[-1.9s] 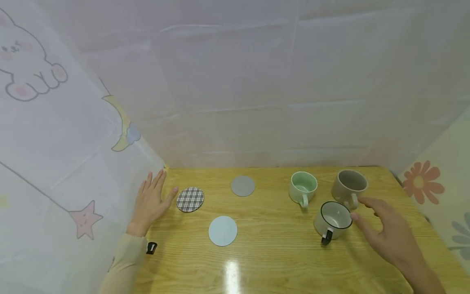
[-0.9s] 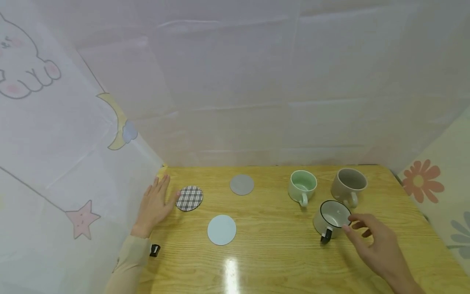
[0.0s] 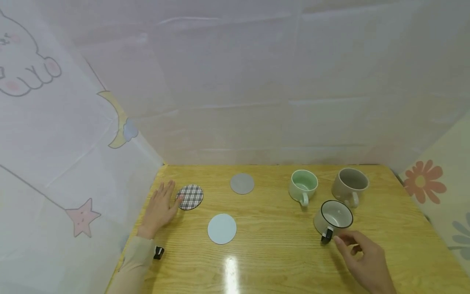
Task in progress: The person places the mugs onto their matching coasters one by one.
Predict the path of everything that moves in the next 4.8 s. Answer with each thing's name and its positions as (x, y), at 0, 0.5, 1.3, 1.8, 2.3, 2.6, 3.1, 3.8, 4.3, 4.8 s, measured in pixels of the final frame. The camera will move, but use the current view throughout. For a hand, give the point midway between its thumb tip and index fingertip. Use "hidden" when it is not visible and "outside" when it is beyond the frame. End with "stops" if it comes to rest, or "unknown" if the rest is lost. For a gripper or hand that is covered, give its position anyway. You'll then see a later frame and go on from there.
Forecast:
right hand: (341, 239) (338, 240) (331, 239) (325, 238) (331, 239) (332, 238) (330, 241) (331, 244) (328, 244) (324, 241)

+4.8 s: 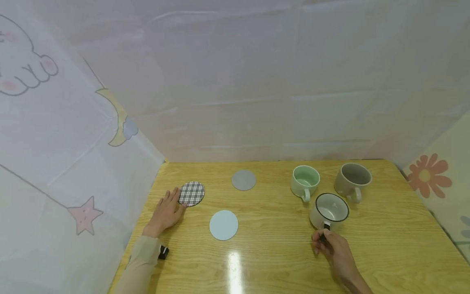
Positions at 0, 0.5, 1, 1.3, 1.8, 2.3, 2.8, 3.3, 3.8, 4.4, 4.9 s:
white mug with black rim and handle: (329, 212) (323, 209) (320, 209) (318, 209) (310, 207) (305, 205) (299, 204) (295, 204) (291, 202) (284, 202) (277, 200)
right hand: (325, 237) (321, 234) (320, 236) (318, 236) (312, 235) (307, 233) (303, 233) (299, 233) (294, 231) (287, 231) (281, 229)

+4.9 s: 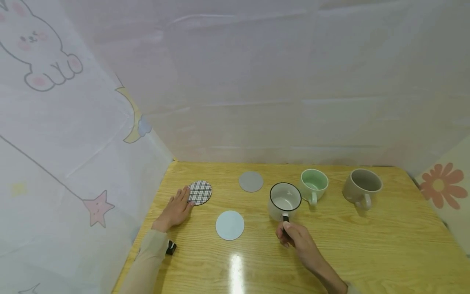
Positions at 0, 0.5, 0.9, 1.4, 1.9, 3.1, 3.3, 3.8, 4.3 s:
white mug with black rim and handle: (284, 203) (279, 203) (277, 201) (275, 200) (273, 199) (267, 196) (264, 194) (261, 189) (255, 187)
right hand: (287, 232) (282, 232) (281, 231) (280, 230) (278, 229) (273, 227) (271, 226) (267, 220) (261, 218)

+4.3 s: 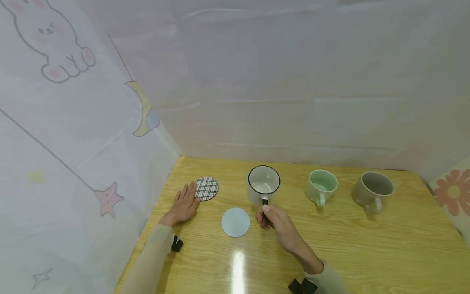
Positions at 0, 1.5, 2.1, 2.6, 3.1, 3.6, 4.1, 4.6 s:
white mug with black rim and handle: (263, 185) (253, 184) (249, 182) (249, 181) (245, 180) (241, 180) (238, 178) (233, 176)
right hand: (268, 217) (255, 211) (251, 209) (249, 207) (246, 206) (243, 205) (240, 203) (235, 202)

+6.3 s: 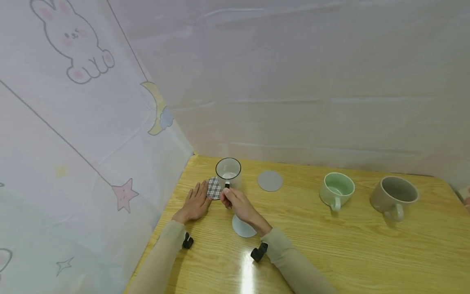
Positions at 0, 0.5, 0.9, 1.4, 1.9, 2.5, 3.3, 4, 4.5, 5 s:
white mug with black rim and handle: (228, 173) (224, 173) (221, 172) (217, 173) (216, 174) stops
right hand: (228, 197) (224, 194) (220, 194) (216, 193) (215, 194) stops

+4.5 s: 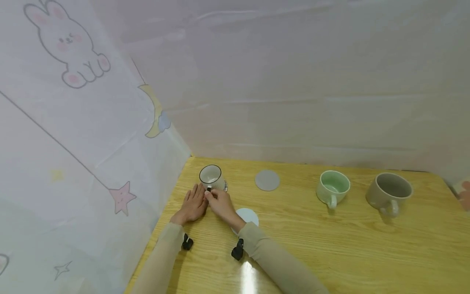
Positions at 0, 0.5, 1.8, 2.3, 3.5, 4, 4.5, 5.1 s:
left hand: (209, 192) (210, 192) (201, 184) (204, 179) (217, 177) (223, 176) (234, 175) (244, 175)
right hand: (210, 196) (210, 197) (225, 193) (234, 189) (260, 188) (274, 189) (285, 190) (299, 188)

